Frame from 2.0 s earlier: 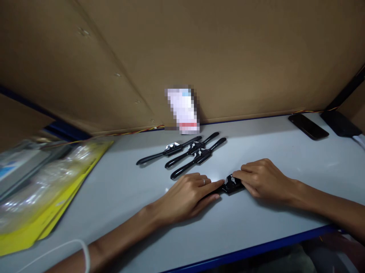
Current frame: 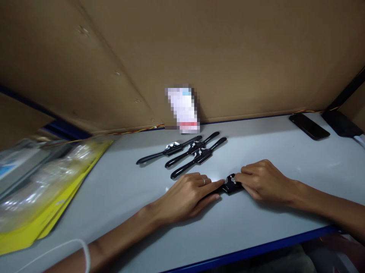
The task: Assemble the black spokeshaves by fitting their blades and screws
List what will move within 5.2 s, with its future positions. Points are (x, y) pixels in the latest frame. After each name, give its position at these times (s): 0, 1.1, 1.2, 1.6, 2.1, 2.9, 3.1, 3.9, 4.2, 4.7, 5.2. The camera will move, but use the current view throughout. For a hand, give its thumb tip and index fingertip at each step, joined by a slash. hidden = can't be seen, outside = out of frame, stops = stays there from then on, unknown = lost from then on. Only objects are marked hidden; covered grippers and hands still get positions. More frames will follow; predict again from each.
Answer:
right hand: (245, 178)/(241, 185) (244, 176)/(241, 182) (244, 179)/(236, 182) (244, 179)/(236, 184) (245, 178)/(241, 185) (244, 178)/(237, 182) (246, 179)/(240, 185) (245, 178)/(238, 182) (244, 181)/(229, 183) (244, 180)/(242, 188) (244, 177)/(240, 183)

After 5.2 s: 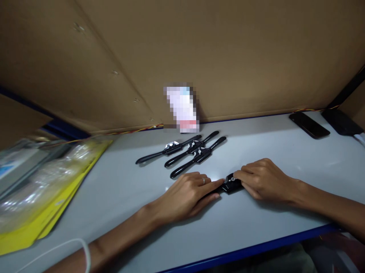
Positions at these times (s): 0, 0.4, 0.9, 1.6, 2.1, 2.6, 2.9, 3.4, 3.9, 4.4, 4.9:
right hand: (244, 176)/(240, 182) (244, 177)/(241, 183) (244, 179)/(239, 186) (244, 177)/(238, 181) (245, 176)/(243, 183) (244, 179)/(236, 183) (245, 178)/(238, 183) (244, 181)/(238, 188) (243, 180)/(234, 186) (244, 181)/(237, 188) (245, 178)/(239, 183)

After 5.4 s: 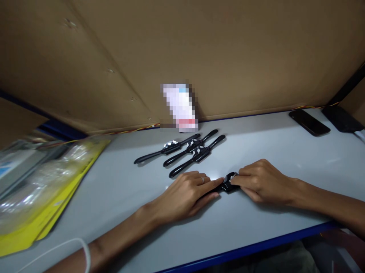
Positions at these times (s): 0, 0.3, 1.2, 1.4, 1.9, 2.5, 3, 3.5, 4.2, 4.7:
right hand: (243, 180)/(238, 186) (245, 179)/(240, 186) (243, 181)/(234, 186) (244, 175)/(238, 181) (243, 180)/(235, 186) (246, 175)/(242, 182) (246, 175)/(241, 180) (243, 180)/(238, 185) (243, 180)/(237, 185) (245, 173)/(241, 177)

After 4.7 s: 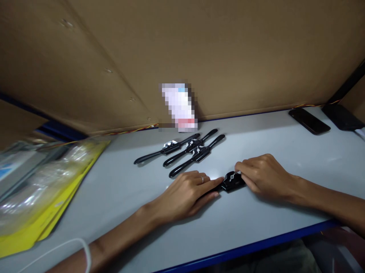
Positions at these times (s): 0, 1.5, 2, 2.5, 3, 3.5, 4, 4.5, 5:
right hand: (245, 172)/(241, 177) (245, 177)/(241, 184) (242, 180)/(234, 186) (244, 177)/(236, 182) (246, 176)/(241, 181) (245, 175)/(240, 180) (244, 176)/(236, 180) (244, 180)/(238, 186) (246, 175)/(240, 181)

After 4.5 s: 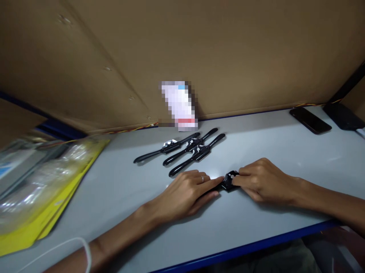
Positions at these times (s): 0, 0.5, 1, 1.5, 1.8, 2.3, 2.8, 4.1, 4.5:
right hand: (244, 179)/(238, 185) (246, 174)/(240, 180) (246, 173)/(239, 178) (246, 174)/(237, 177) (243, 179)/(233, 183) (245, 177)/(235, 180) (246, 176)/(240, 181) (245, 175)/(236, 179) (245, 178)/(236, 184)

